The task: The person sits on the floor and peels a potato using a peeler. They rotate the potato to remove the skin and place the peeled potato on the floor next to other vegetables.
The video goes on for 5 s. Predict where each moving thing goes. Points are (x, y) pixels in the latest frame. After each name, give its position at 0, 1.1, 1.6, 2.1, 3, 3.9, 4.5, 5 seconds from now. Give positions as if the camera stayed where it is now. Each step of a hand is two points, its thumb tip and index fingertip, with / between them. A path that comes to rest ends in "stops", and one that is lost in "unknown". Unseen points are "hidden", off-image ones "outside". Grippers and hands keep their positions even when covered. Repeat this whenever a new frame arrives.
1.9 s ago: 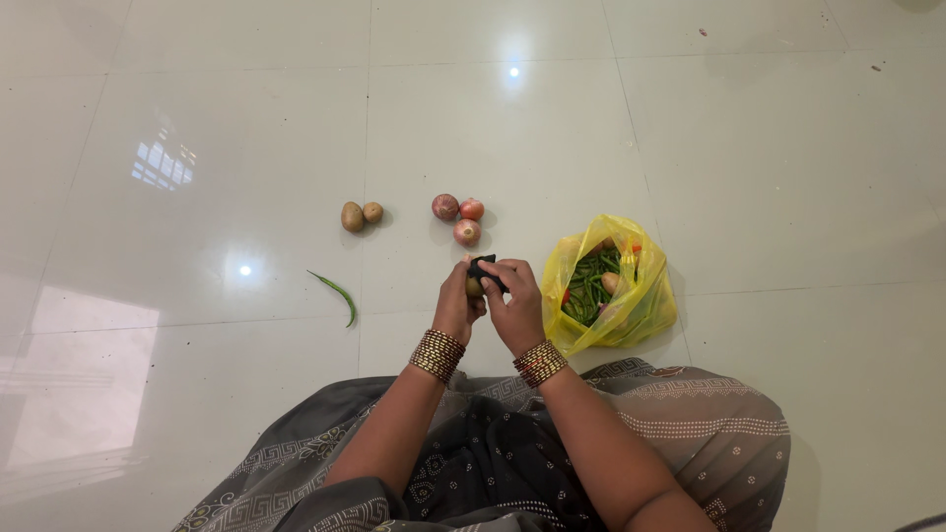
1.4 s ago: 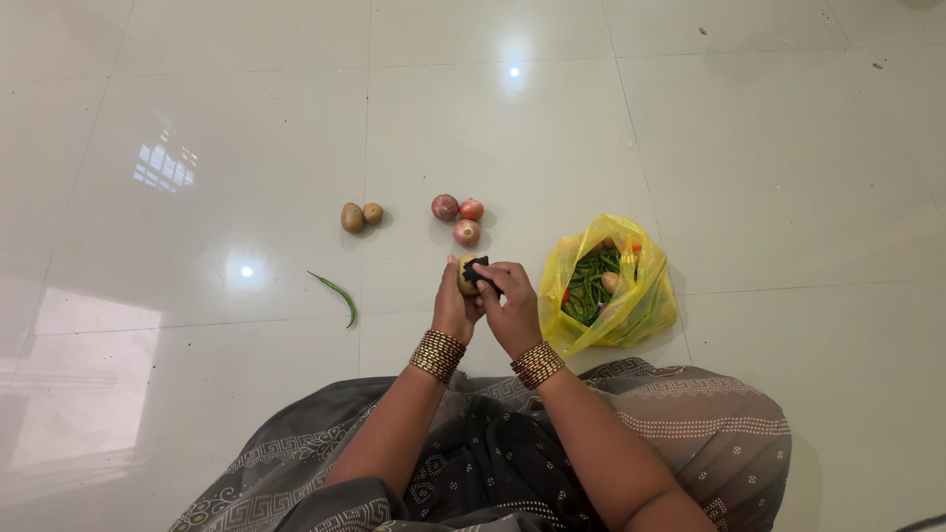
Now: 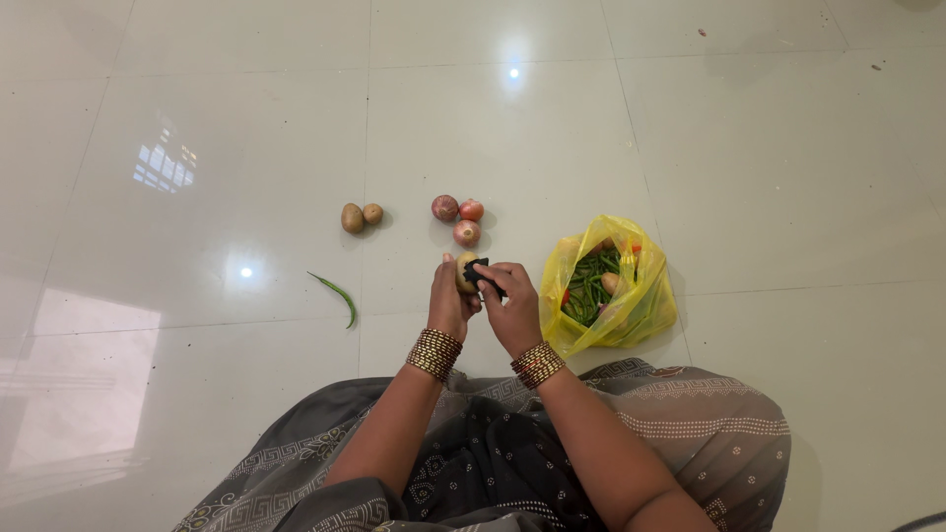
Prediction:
left hand: (446, 254)/(467, 267) (456, 254)/(478, 263) (465, 254)/(483, 268) (458, 251)/(472, 260) (453, 250)/(470, 257) (466, 256)/(484, 265) (462, 258)/(480, 266) (449, 262)/(474, 265)
right hand: (480, 283)/(477, 266) (489, 276)/(487, 256) (495, 271)/(493, 252) (489, 276)/(487, 256) (489, 277)/(486, 261) (497, 272)/(494, 256) (491, 276)/(487, 259) (477, 285)/(475, 269)

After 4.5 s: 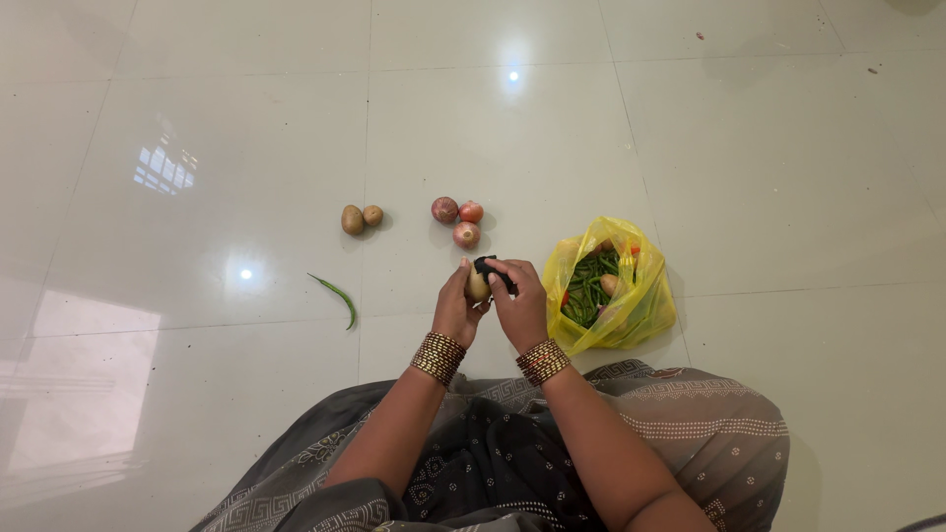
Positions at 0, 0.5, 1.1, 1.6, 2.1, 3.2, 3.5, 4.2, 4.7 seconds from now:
black peeler: (492, 270) (477, 276) (477, 277) (484, 273) (490, 271) (473, 281) (485, 275) stops
left hand: (462, 259)/(480, 267) (449, 264)/(474, 267) (451, 262)/(476, 266) (455, 261)/(479, 266) (457, 262)/(478, 265) (438, 264)/(460, 266) (456, 262)/(475, 268) stops
right hand: (491, 278)/(487, 261) (477, 286)/(475, 271) (477, 289)/(473, 273) (484, 284)/(481, 266) (489, 281)/(486, 262) (474, 292)/(468, 276) (484, 284)/(482, 267) stops

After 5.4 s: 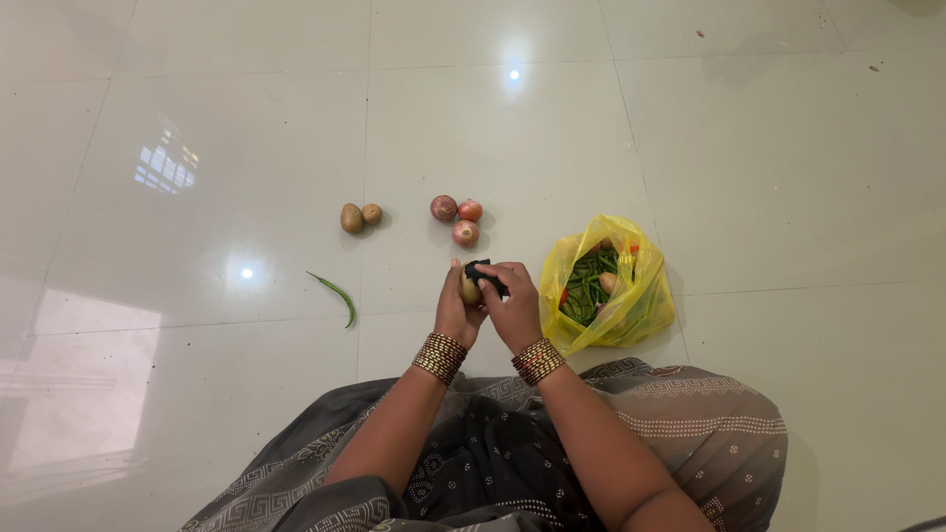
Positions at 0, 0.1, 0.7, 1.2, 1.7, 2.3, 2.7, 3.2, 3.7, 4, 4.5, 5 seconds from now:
large yellowish-brown potato: (470, 287) (473, 288) (404, 280) hidden hidden (362, 241) stops
black peeler: (482, 273) (486, 273) (484, 315) (479, 322) (478, 321) (478, 324) (481, 307) (608, 277) hidden hidden hidden (595, 268)
small tan potato: (608, 281) (608, 281) (608, 281) (608, 281) (608, 281) (608, 281) (608, 281) (608, 281) (608, 281) (608, 281) (591, 289) (579, 277)
yellow plastic bag of vegetables: (606, 285) (606, 285) (606, 285) (606, 285) (606, 285) (606, 285) (606, 285) (606, 285) (581, 296) (577, 299) (588, 295) (588, 295)
left hand: (454, 261)/(479, 266) (460, 262)/(481, 270) (413, 290)/(403, 261) (375, 262)/(381, 233) (374, 248)/(383, 227) (403, 278)/(398, 250) (464, 321)/(452, 303) (470, 357)/(450, 308) (457, 357)/(439, 313) (455, 358)/(437, 312) (466, 355)/(447, 313) (502, 302)/(491, 302)
right hand: (482, 283)/(479, 267) (486, 281)/(484, 265) (484, 317)/(482, 309) (481, 325)/(478, 318) (481, 324)/(478, 318) (478, 328)/(476, 321) (480, 311)/(477, 302) (595, 278)/(595, 268) (591, 274)/(596, 263) (596, 274)/(598, 265) (583, 293)/(602, 264) (573, 281)/(586, 254)

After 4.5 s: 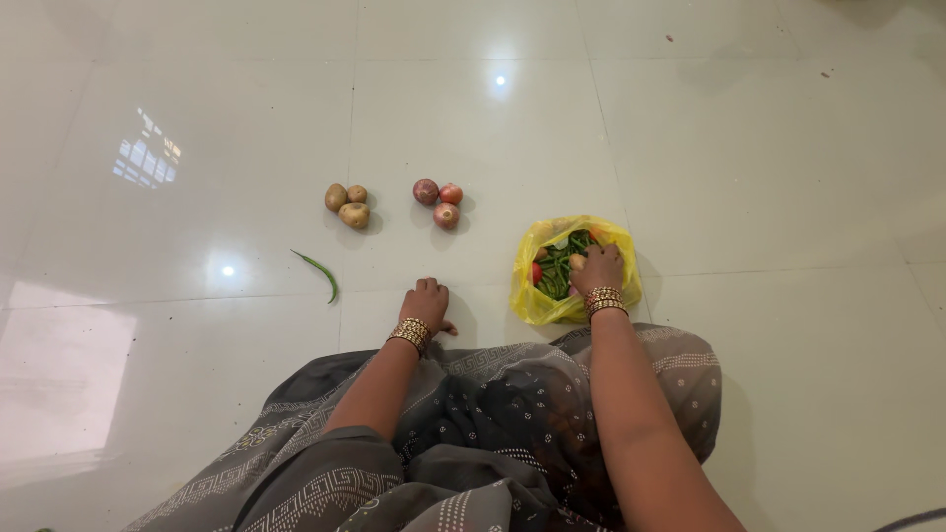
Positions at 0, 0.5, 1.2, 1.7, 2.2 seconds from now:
black peeler: hidden (582, 247) (472, 253) stops
small tan potato: (576, 262) (566, 246) (501, 252) (456, 256) (461, 264)
left hand: (455, 333)/(437, 292) (491, 279)/(481, 280) (460, 243)/(473, 250) stops
right hand: (571, 274)/(589, 247) (560, 259)/(574, 235) (474, 262)/(472, 243) (475, 266)/(467, 252) (482, 268)/(468, 252)

